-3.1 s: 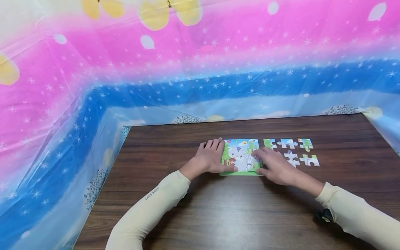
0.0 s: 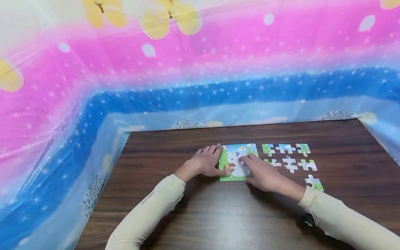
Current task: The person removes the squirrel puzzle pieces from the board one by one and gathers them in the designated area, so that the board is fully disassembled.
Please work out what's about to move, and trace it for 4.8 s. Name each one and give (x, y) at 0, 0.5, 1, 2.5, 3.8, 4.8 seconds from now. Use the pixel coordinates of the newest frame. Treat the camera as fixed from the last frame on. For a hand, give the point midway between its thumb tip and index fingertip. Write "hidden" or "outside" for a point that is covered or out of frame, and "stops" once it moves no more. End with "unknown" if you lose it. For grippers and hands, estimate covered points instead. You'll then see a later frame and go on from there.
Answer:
white edge puzzle piece: (241, 172) (242, 171) (241, 171) (290, 183) hidden (292, 179)
right hand: (236, 168) (235, 170) (234, 169) (277, 176) (222, 170) (223, 167)

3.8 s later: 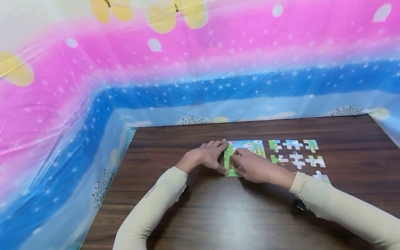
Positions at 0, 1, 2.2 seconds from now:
green and brown corner puzzle piece: (233, 169) (233, 166) (246, 166)
right hand: (228, 166) (229, 162) (242, 164)

